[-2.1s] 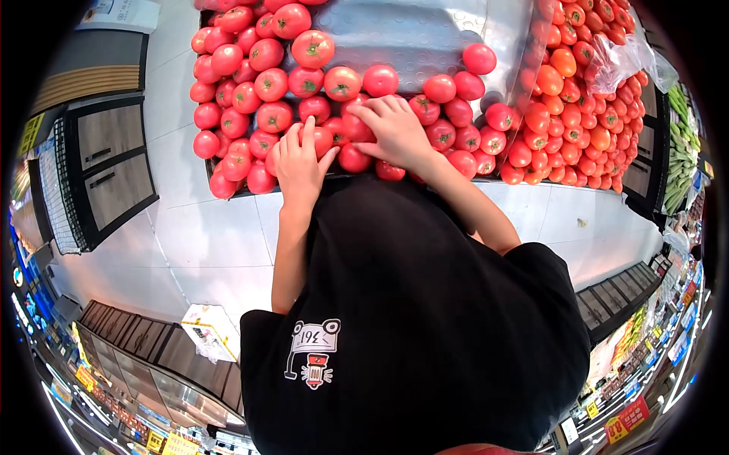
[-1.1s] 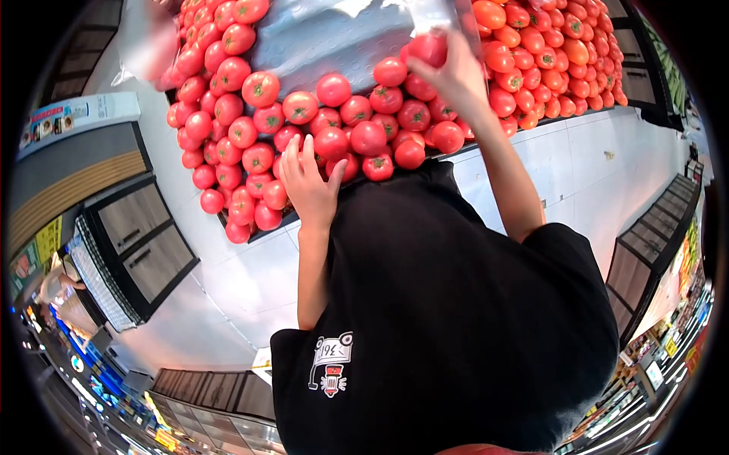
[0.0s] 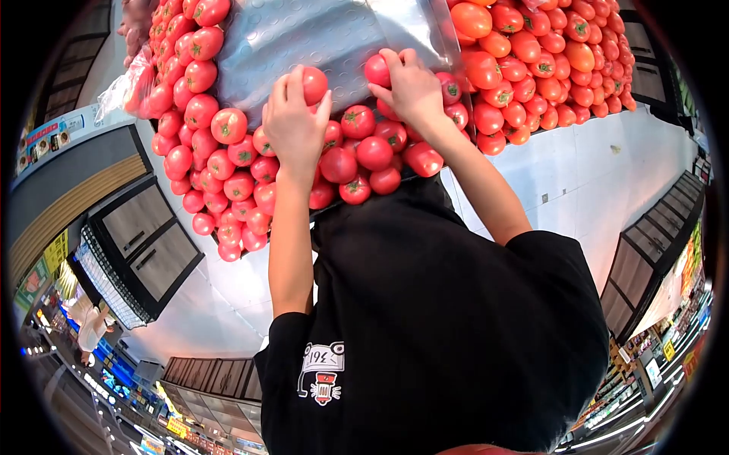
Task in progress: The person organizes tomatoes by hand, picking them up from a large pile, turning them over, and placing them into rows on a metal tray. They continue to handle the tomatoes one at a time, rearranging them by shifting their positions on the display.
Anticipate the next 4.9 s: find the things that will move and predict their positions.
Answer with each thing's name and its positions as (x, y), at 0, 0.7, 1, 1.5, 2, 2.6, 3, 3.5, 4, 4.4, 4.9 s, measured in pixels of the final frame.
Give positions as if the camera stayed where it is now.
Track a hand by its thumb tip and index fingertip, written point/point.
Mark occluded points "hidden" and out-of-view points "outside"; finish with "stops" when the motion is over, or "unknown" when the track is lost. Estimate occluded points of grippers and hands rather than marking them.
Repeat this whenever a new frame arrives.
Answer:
red tomato with green stem: (310, 84) (253, 174) (262, 175) (266, 172) (266, 172) (266, 172) (266, 172) (266, 172) (266, 172) (271, 170) (262, 158)
pinkish red tomato: (380, 69) (301, 153) (307, 145) (327, 135) stops
pinkish red tomato: (301, 117) (301, 117) (301, 117) (301, 117) (304, 115) (305, 110) (315, 96) (412, 98) (352, 125) hidden hidden
red tomato with green stem: hidden (382, 109) (382, 109) (389, 105) (392, 103) (389, 105) (385, 105) (450, 94) (378, 125) (345, 107) (301, 114)
left hand: (327, 93)/(302, 66) (266, 178)/(233, 174) (277, 178)/(245, 173) (336, 158)/(319, 136) (317, 120)/(299, 99) (318, 120)/(299, 97) (327, 106)/(308, 79) (422, 106)/(404, 62) (372, 139)/(348, 117) (295, 167)/(262, 156) (278, 160)/(243, 140)
right hand: (374, 86)/(385, 53) (295, 178)/(288, 142) (303, 168)/(299, 135) (390, 122)/(390, 92) (398, 114)/(388, 86) (395, 115)/(384, 92) (391, 117)/(380, 96) (423, 129)/(436, 83) (380, 144)/(374, 101) (343, 122)/(336, 86) (315, 125)/(287, 102)

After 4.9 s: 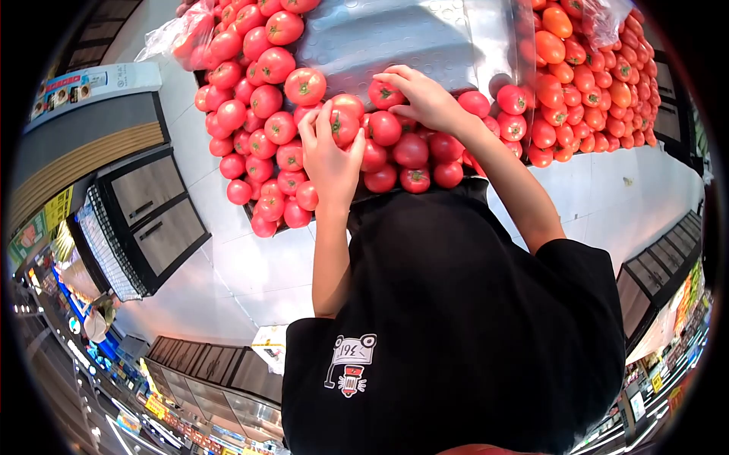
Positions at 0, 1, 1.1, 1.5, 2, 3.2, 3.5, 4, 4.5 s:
dark red tomato: (445, 146) hidden hidden hidden (410, 122) (450, 77) stops
red tomato with green stem: (342, 125) (368, 104) (371, 102) (381, 95) stops
pinkish red tomato: (383, 127) hidden hidden hidden hidden (408, 144) (405, 134) (489, 77) (476, 79)
red tomato with green stem: (386, 92) (420, 85) stops
red tomato with yellowish top: hidden hidden hidden hidden hidden (340, 176) (340, 176) (374, 155) (366, 155)
left hand: (362, 131)/(330, 101) (417, 104)/(426, 70) (415, 104)/(421, 69) (395, 145)/(381, 111) (411, 144)/(402, 104) (421, 154)/(402, 128) (382, 129)/(417, 124) (400, 152)/(377, 130) (362, 173)/(335, 148)
right hand: (396, 106)/(375, 77) (444, 129)/(448, 104) (438, 145)/(442, 120) (446, 125)/(451, 99) (407, 147)/(417, 103) (457, 92)/(469, 64) (434, 166)/(440, 109) (478, 91)/(490, 56) (466, 93)/(472, 57)

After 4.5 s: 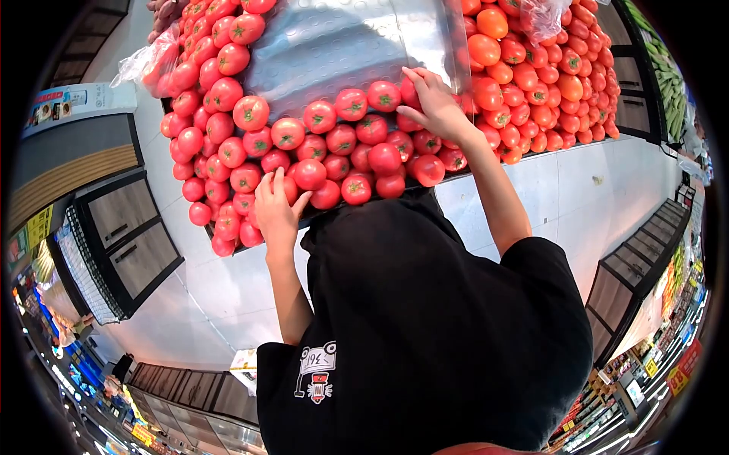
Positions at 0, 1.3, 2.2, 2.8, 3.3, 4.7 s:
deep red tomato: (385, 158) (385, 158) (385, 158) (380, 157) (414, 134) (443, 47)
red tomato with green stem: hidden (441, 66) (446, 74) stops
red tomato with yellowish top: (309, 174) hidden (309, 174) (312, 175) (331, 145) (415, 59)
left hand: (306, 191)/(279, 169) (364, 172)/(344, 136) (323, 188)/(296, 170) (332, 182)/(295, 160) (301, 139)/(332, 128) (425, 75)/(414, 33)
right hand: (401, 106)/(404, 70) (440, 78)/(431, 55) (424, 92)/(420, 59) (376, 173)/(382, 140) (409, 127)/(413, 107) (458, 151)/(465, 129)

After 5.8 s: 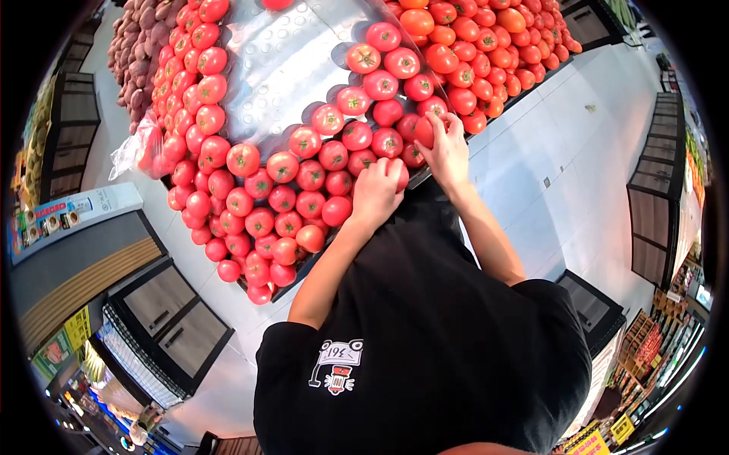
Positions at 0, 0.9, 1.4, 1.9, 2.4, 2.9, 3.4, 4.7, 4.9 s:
large light red tomato: (427, 131) (415, 153) (341, 88) (333, 79) stops
orange-red tomato: (394, 175) (322, 136) (297, 98) (303, 96) (302, 103) (304, 109) stops
red tomato with green stem: hidden (368, 196) (368, 196) (368, 196) (366, 197) (363, 185) (278, 122) (289, 120) (287, 121)
red tomato: (337, 210) (337, 210) (337, 210) (337, 210) (337, 210) (337, 209) (331, 210) (259, 130) (259, 131)
left hand: (399, 187)/(397, 160) (333, 132)/(309, 127) (310, 96)/(284, 89) (319, 96)/(294, 87) (314, 105)/(280, 97) (353, 221)/(338, 201) (345, 219)/(327, 188) (275, 140)/(255, 115) (275, 141)/(257, 117)
right hand: (416, 143)/(428, 112) (405, 172)/(422, 131) (345, 105)/(329, 74) (347, 91)/(317, 66) (347, 195)/(347, 169) (359, 203)/(351, 173) (291, 136)/(263, 122) (293, 132)/(277, 112) (294, 136)/(277, 110)

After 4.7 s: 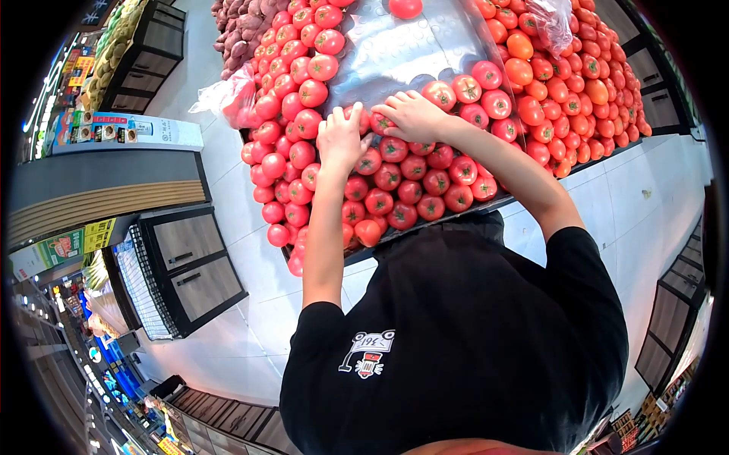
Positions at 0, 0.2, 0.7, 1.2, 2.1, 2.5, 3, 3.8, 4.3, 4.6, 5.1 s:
red tomato: (357, 119) (356, 121) (362, 133) stops
orange-red tomato with green stem: (368, 232) (368, 232) (368, 232) (368, 232) (368, 232) (368, 232) (368, 232) (368, 232) (372, 207) (375, 189) (446, 143)
left hand: (367, 133)/(357, 105) (367, 135)/(359, 107) (378, 146)/(358, 115) (376, 144)/(366, 118) (393, 135)/(377, 109) (401, 137)/(381, 106) (362, 246)/(330, 238) (350, 254)/(316, 259) (345, 254)/(319, 258) (351, 256)/(329, 252) (355, 247)/(339, 238)
right hand: (386, 133)/(377, 110) (387, 136)/(378, 108) (387, 132)/(376, 101) (395, 134)/(382, 103) (422, 121)/(423, 97) (423, 122)/(409, 93) (420, 194)/(419, 172) (392, 175)/(383, 160) (346, 245)/(327, 236) (369, 187)/(367, 171) (430, 158)/(448, 124)

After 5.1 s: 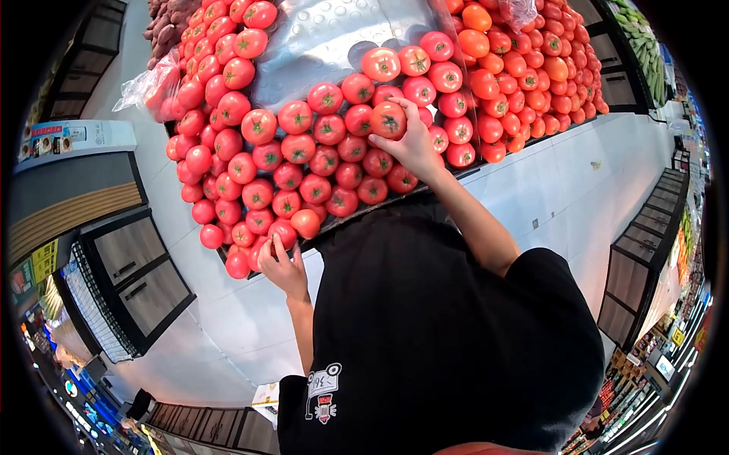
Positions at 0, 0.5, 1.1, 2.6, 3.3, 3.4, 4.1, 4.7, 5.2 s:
large light red tomato: (380, 64) (380, 64) (384, 59) (327, 71) (327, 71) (327, 71) (327, 69) (382, 24) (395, 28)
orange-red tomato with green stem: (388, 119) (392, 129) (405, 103) hidden hidden hidden hidden hidden hidden
left hand: (294, 241)/(276, 234) (307, 245)/(275, 242) (395, 77)/(393, 43) (393, 80)/(387, 55) (401, 80)/(386, 55) (403, 81)/(386, 53) (306, 114)/(282, 103) (335, 107)/(327, 82) (335, 108)/(330, 86)
right hand: (370, 138)/(392, 99) (373, 147)/(392, 112) (395, 119)/(409, 81) (412, 73)/(402, 53) (411, 74)/(399, 53) (411, 70)/(400, 50) (340, 79)/(327, 50) (378, 19)/(379, 4) (410, 36)/(390, 23)

